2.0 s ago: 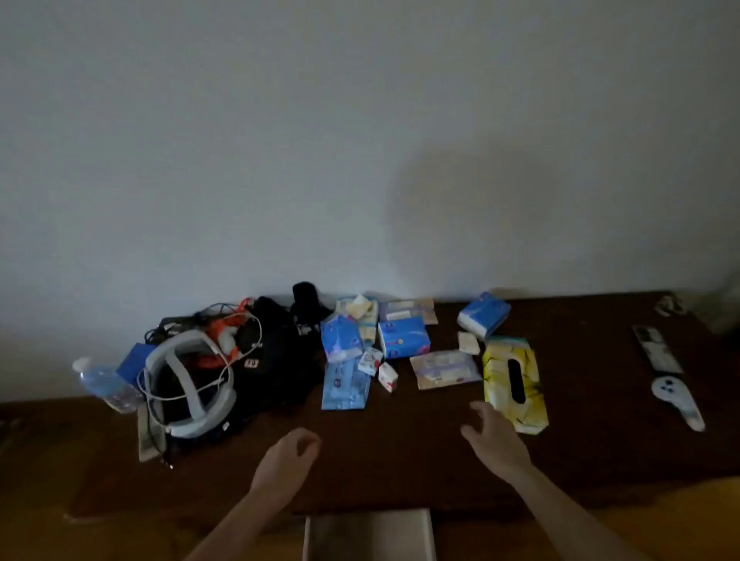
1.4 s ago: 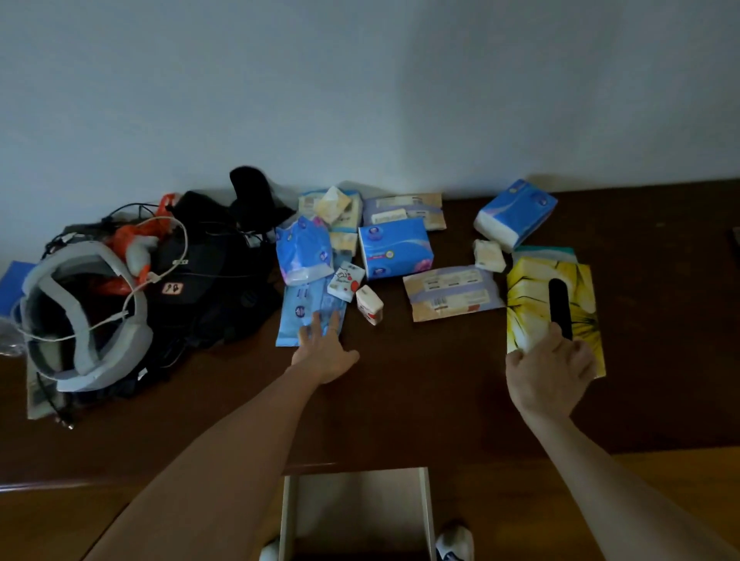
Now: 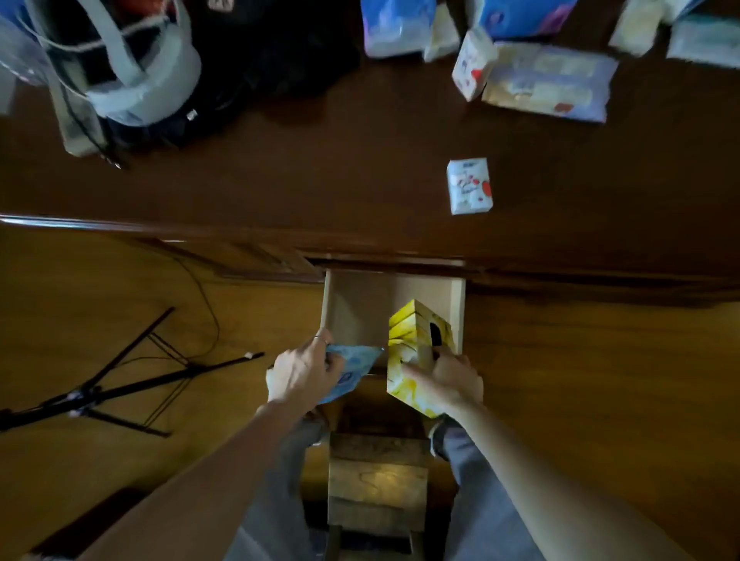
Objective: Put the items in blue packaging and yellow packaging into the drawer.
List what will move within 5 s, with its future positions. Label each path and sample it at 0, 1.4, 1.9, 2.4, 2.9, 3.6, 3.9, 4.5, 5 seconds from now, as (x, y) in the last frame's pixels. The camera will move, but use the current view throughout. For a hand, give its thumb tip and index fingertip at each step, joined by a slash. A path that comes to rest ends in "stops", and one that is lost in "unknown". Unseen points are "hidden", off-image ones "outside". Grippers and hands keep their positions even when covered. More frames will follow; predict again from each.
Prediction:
yellow tissue box: (419, 353) (378, 351) (345, 351) (353, 356) stops
light blue wet wipes pack: (350, 367) (331, 363) (316, 362) (354, 369) (379, 374) (384, 362) stops
left hand: (330, 354)/(326, 346) (310, 322)/(310, 323) (284, 336)/(288, 338) (336, 344)/(331, 336) (365, 339)/(363, 332) (357, 357)/(352, 334) stops
right hand: (400, 363)/(426, 360) (392, 337)/(410, 309) (349, 345)/(370, 310) (383, 312)/(373, 311) (387, 331)/(389, 321) (393, 342)/(401, 338) (393, 341)/(409, 319) (377, 362)/(385, 317) (374, 352)/(384, 316)

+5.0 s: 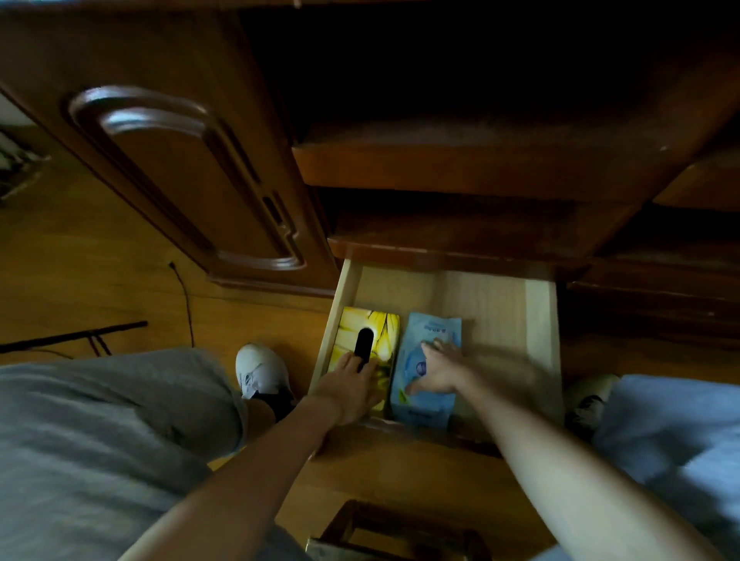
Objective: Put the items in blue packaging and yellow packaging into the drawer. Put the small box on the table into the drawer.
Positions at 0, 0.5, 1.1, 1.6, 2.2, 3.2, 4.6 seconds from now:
crumpled blue tissue pack: hidden outside outside outside outside (395, 286) (388, 289)
beige and lavender wipes pack: hidden outside outside outside hidden (510, 327) (419, 370)
left hand: (379, 390)/(373, 356) (381, 82)/(402, 63) outside outside outside (373, 309)/(369, 294) (402, 354)/(403, 342)
right hand: (405, 390)/(424, 338) (510, 94)/(489, 94) outside outside outside (522, 302)/(511, 328) (425, 371)/(444, 351)

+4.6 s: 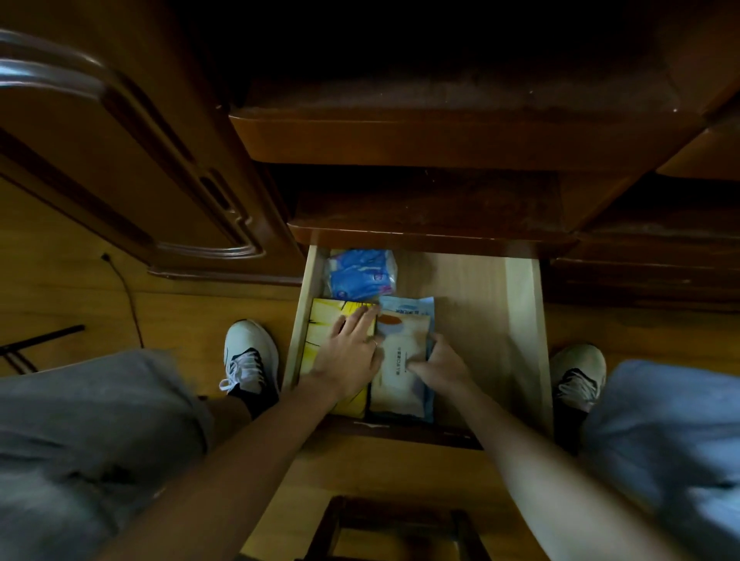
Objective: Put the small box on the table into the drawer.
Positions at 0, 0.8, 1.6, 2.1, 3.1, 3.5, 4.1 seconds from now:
pale blue cartoon pocket tissue pack: outside outside outside outside (465, 370) (460, 362) (493, 415)
white and red cartoon pocket tissue pack: outside outside outside outside (460, 397) (453, 407) (453, 407)
cream pocket tissue pack: outside outside outside outside (404, 361) (406, 369) (413, 379)
left hand: (382, 349)/(381, 334) outside outside outside (409, 382)/(408, 328) (409, 388)/(406, 336) (414, 395)/(417, 352)
right hand: (407, 363)/(426, 338) outside outside outside (465, 383)/(460, 362) (452, 370)/(453, 352) (495, 393)/(497, 393)

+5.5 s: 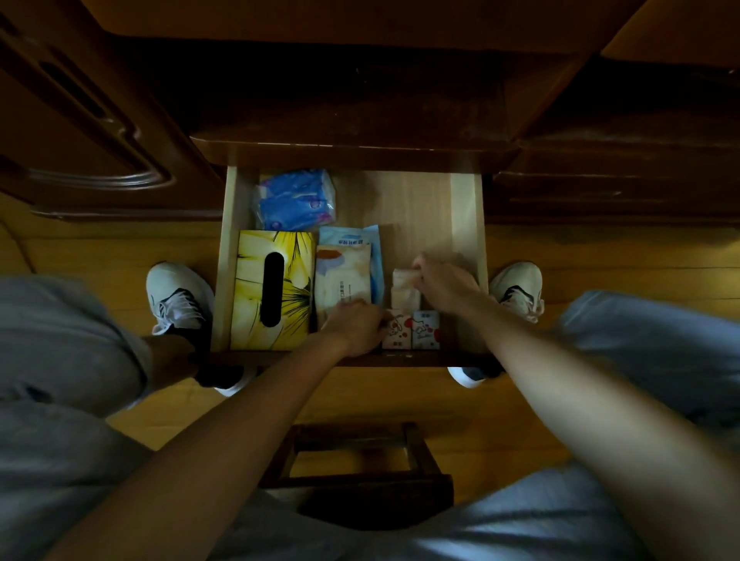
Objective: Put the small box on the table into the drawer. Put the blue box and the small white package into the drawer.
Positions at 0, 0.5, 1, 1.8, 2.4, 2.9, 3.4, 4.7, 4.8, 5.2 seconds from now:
white and red cartoon pocket tissue pack: (398, 331) (418, 331) stops
cream pocket tissue pack: outside outside outside outside outside outside hidden (458, 239) (447, 266) (499, 264)
cream pocket tissue pack: hidden hidden hidden hidden hidden hidden outside (433, 228) (426, 258) (482, 252)
blue tissue pack with pink flower: outside outside outside outside outside outside outside (303, 226) (303, 238) (432, 207)
left hand: (387, 326)/(388, 317) (405, 335)/(410, 328) (400, 312)/(413, 319) unknown
right hand: (411, 277)/(412, 271) (420, 292)/(406, 261) (422, 292)/(400, 257) outside unknown

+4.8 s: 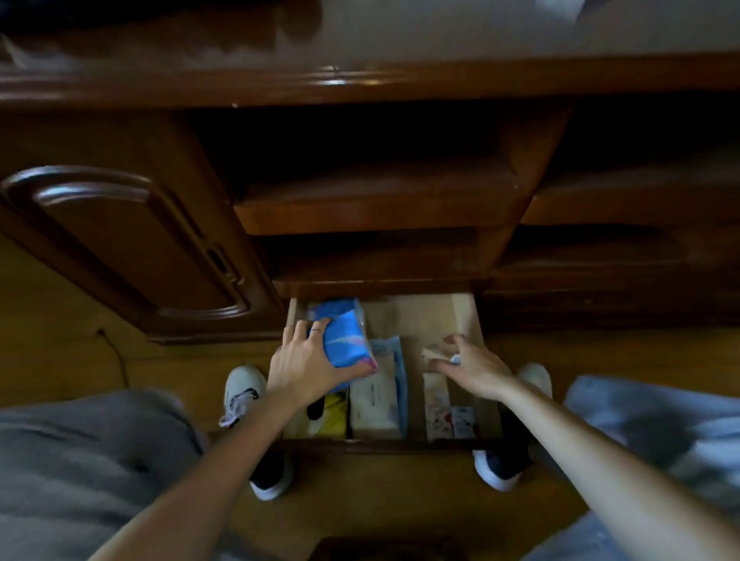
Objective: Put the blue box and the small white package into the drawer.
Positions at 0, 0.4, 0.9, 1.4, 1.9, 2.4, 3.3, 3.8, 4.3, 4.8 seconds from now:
cream pocket tissue pack: (451, 359) (492, 357) (470, 360) hidden hidden hidden (452, 380) stops
cream pocket tissue pack: (435, 354) (480, 347) (461, 352) hidden hidden hidden (432, 348) (426, 354) (424, 353) (409, 376)
blue tissue pack with pink flower: (346, 340) (437, 317) (426, 316) stops
left hand: (373, 366)/(328, 315) (459, 336)/(418, 302) (423, 337)/(424, 323) (395, 366)/(397, 363) (377, 373)/(382, 371) (400, 383)/(404, 381) (421, 399)/(425, 394) (416, 391)/(421, 388) (428, 420)/(429, 398) (383, 388)/(393, 393)
right hand: (424, 357)/(442, 338) (475, 352)/(488, 349) (459, 363)/(469, 339) (453, 372)/(458, 368) (443, 395)/(449, 374) (432, 388)/(422, 366) (448, 343)/(442, 338) (432, 353)/(426, 340) (425, 368)/(426, 336) (407, 367)/(411, 364)

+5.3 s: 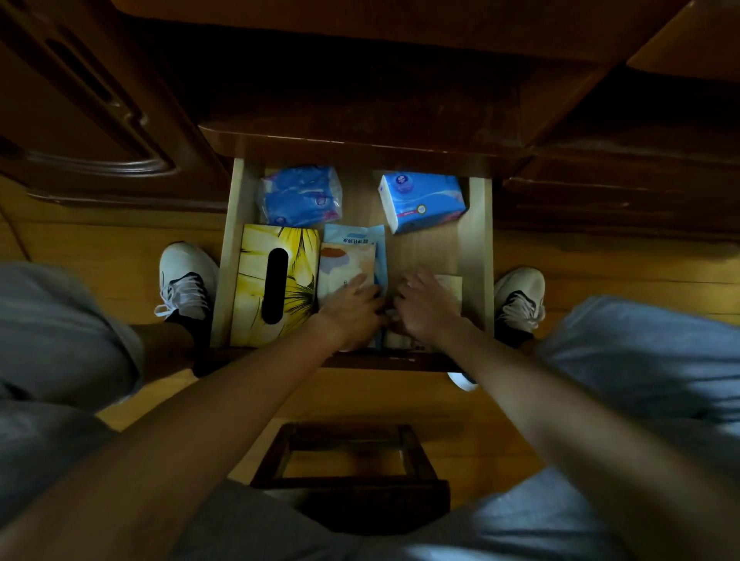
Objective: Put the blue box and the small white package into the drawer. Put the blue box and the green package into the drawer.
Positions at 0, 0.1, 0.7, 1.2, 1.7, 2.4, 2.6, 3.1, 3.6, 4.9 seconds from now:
blue tissue pack with white end: hidden hidden hidden hidden hidden outside outside outside outside (307, 233)
flat green and white packet: hidden hidden hidden hidden hidden outside outside outside outside (455, 245)
left hand: (371, 330)/(391, 315) (367, 329)/(387, 319) (352, 324)/(371, 303) (367, 326)/(382, 317) (368, 270)/(380, 261) unknown
right hand: (390, 318)/(400, 300) (391, 319)/(398, 301) (392, 316)/(394, 299) (409, 309)/(405, 293) (442, 247)/(422, 245) unknown

